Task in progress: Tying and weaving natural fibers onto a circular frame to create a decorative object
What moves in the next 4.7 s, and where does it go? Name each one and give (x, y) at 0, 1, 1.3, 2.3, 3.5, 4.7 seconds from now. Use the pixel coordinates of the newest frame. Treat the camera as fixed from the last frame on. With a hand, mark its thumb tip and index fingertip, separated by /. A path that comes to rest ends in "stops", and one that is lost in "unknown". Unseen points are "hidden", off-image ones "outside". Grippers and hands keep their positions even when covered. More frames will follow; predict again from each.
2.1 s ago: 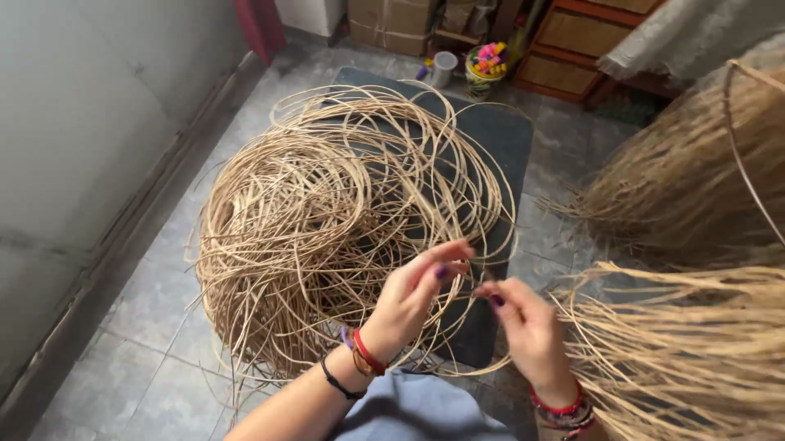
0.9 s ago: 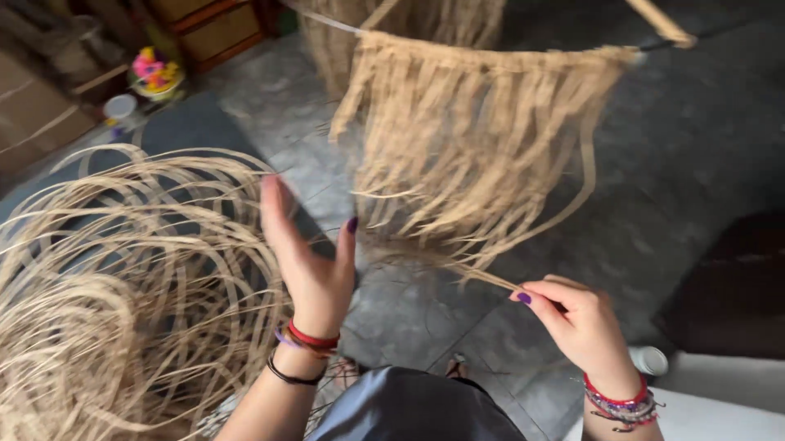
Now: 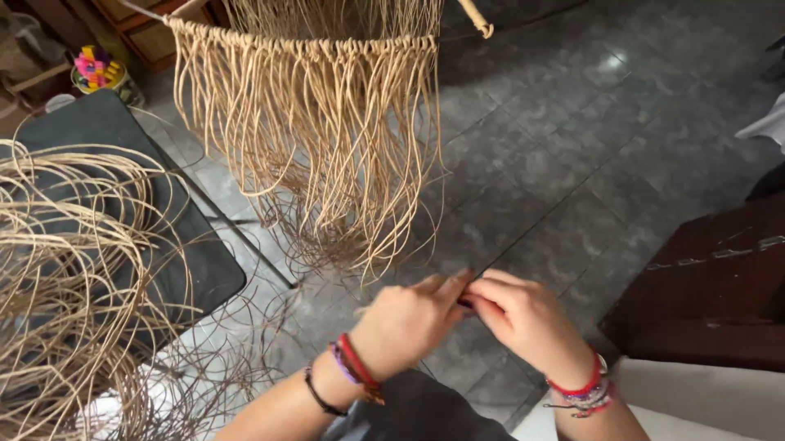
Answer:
tan fiber strand: (464, 298) (449, 204) (462, 176) (452, 127) (443, 84) (460, 90)
circular metal frame with fiber fringe: (405, 47) (405, 47) (405, 47) (405, 47) (428, 98) (350, 108)
left hand: (467, 311)/(468, 269) (436, 214)/(430, 215) (471, 204)/(454, 176) (411, 129)/(406, 142) (457, 108)/(445, 94) (442, 63)/(418, 47)
right hand: (472, 296)/(471, 306) (461, 203)/(457, 204) (480, 174)/(488, 177) (503, 124)/(500, 139) (453, 69)/(462, 77) (472, 112)/(456, 114)

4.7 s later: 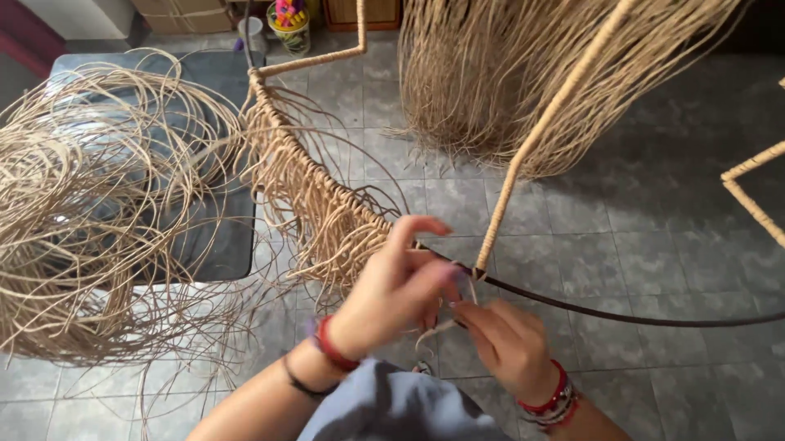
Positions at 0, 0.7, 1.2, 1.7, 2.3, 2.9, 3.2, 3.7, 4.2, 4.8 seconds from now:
tan fiber strand: (464, 300) (445, 290) (421, 277) (395, 259) (390, 256) (388, 247) (382, 248) (383, 240) (374, 256) (343, 244)
circular metal frame with fiber fringe: (429, 251) (429, 251) (429, 251) (429, 251) (429, 251) (429, 251) (429, 251) (429, 251) (429, 251) (383, 238)
left hand: (451, 274)/(445, 240) (409, 284)/(428, 258) (385, 239)/(407, 221) (342, 232)/(362, 227) (229, 244)/(240, 214) (330, 245)/(366, 247) (353, 173)/(345, 218) (335, 123)/(336, 171) (275, 268)/(303, 292) (292, 245)/(295, 282)
right hand: (468, 322)/(456, 309) (455, 305)/(447, 309) (440, 287)/(428, 272) (414, 281)/(407, 272) (405, 257)/(401, 261) (411, 294)/(417, 260) (410, 286)/(419, 270) (403, 303)/(401, 287) (388, 305)/(383, 294) (383, 237)/(384, 238)

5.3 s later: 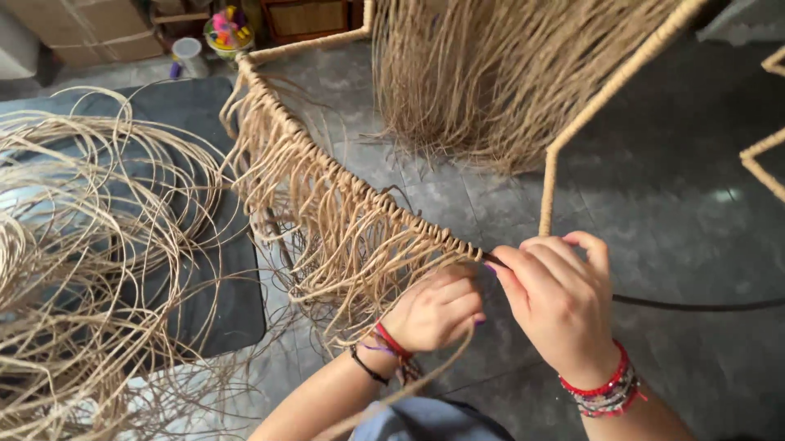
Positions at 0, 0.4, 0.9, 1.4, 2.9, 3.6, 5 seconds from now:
tan fiber strand: hidden hidden hidden hidden (1, 294) outside (42, 307)
circular metal frame with fiber fringe: (472, 252) (500, 227) (503, 235) stops
left hand: (482, 315)/(471, 309) (465, 333)/(495, 287) (249, 418)/(261, 397) outside outside outside/(11, 260) outside
right hand: (496, 257)/(495, 260) (518, 246)/(519, 217) (301, 404)/(272, 387) (46, 439)/(4, 418) (85, 292)/(71, 307) (88, 277)/(73, 272) (142, 294)/(144, 306)

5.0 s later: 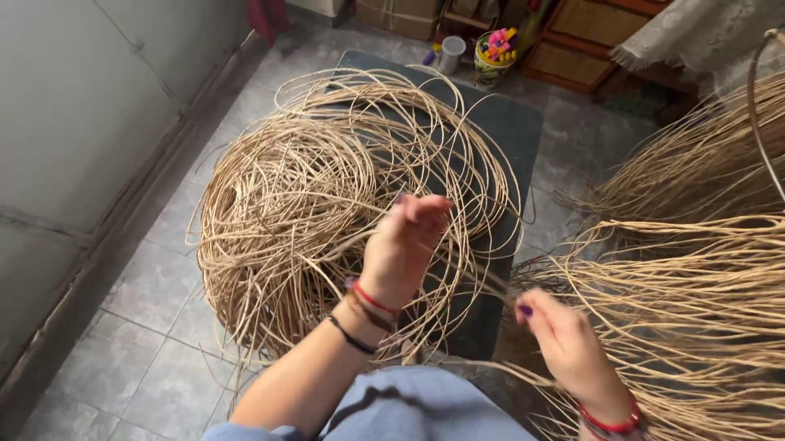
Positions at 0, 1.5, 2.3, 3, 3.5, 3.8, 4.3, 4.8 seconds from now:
tan fiber strand: (485, 288) outside outside outside outside outside outside outside
left hand: (403, 196)/(415, 220) outside outside outside outside outside outside outside
right hand: (530, 311)/(518, 318) outside outside outside outside outside outside outside

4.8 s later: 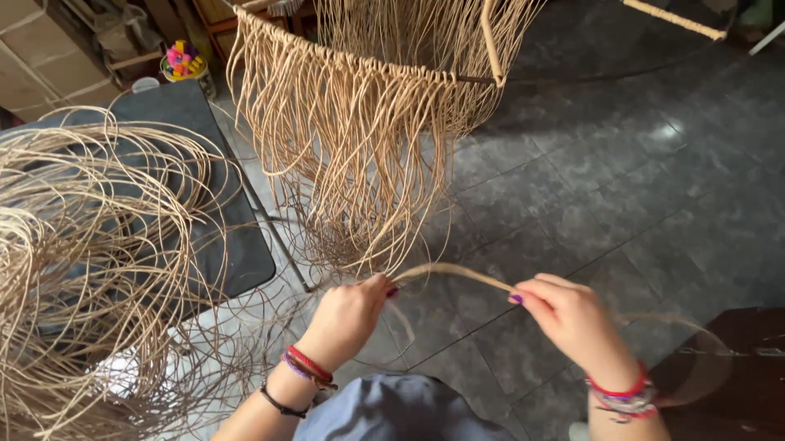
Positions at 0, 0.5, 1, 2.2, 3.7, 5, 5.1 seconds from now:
tan fiber strand: (451, 269) (462, 281) (471, 261) (462, 114) (445, 110) (418, 133) (412, 124)
circular metal frame with fiber fringe: (442, 76) (442, 76) (442, 76) (447, 98) (389, 24) stops
left hand: (392, 294)/(381, 299) (413, 291)/(406, 288) (444, 264)/(440, 262) (471, 161)/(455, 117) (441, 99)/(420, 92) (380, 139)/(381, 126) (273, 110)/(252, 117)
right hand: (521, 296)/(514, 298) (521, 288)/(520, 300) (505, 270)/(502, 273) (476, 90)/(479, 97) (457, 148)/(448, 143) (429, 132)/(416, 138) (427, 134)/(417, 140)

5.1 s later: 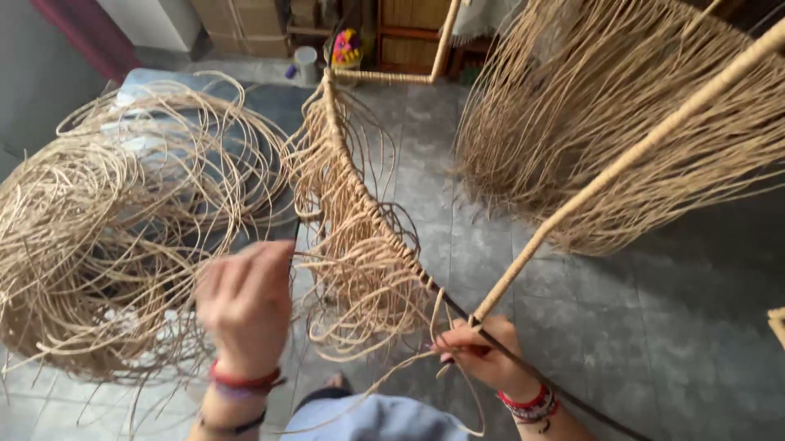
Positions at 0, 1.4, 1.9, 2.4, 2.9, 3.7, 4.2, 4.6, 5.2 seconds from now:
tan fiber strand: (434, 337) (439, 300) (449, 332) (457, 319) (447, 311) (442, 339) (439, 356) (387, 294) (437, 352)
circular metal frame with fiber fringe: (427, 282) (427, 282) (427, 282) (427, 282) (427, 282) (427, 282) (438, 318) (428, 289) (458, 271)
left hand: (303, 249)/(276, 253) (395, 376)/(441, 341) (418, 270)/(448, 287) (431, 228)/(444, 261) (397, 192)/(403, 247) (331, 372)/(361, 389) (363, 331)/(361, 371) (331, 294)/(337, 325) (446, 314)/(484, 300)
right hand: (447, 350)/(437, 342) (438, 365)/(435, 343) (463, 368)/(466, 344) (463, 366)/(465, 357) (454, 355)/(443, 336) (430, 379)/(415, 363) (474, 351)/(476, 324) (461, 328)/(467, 320) (484, 299)/(489, 294)

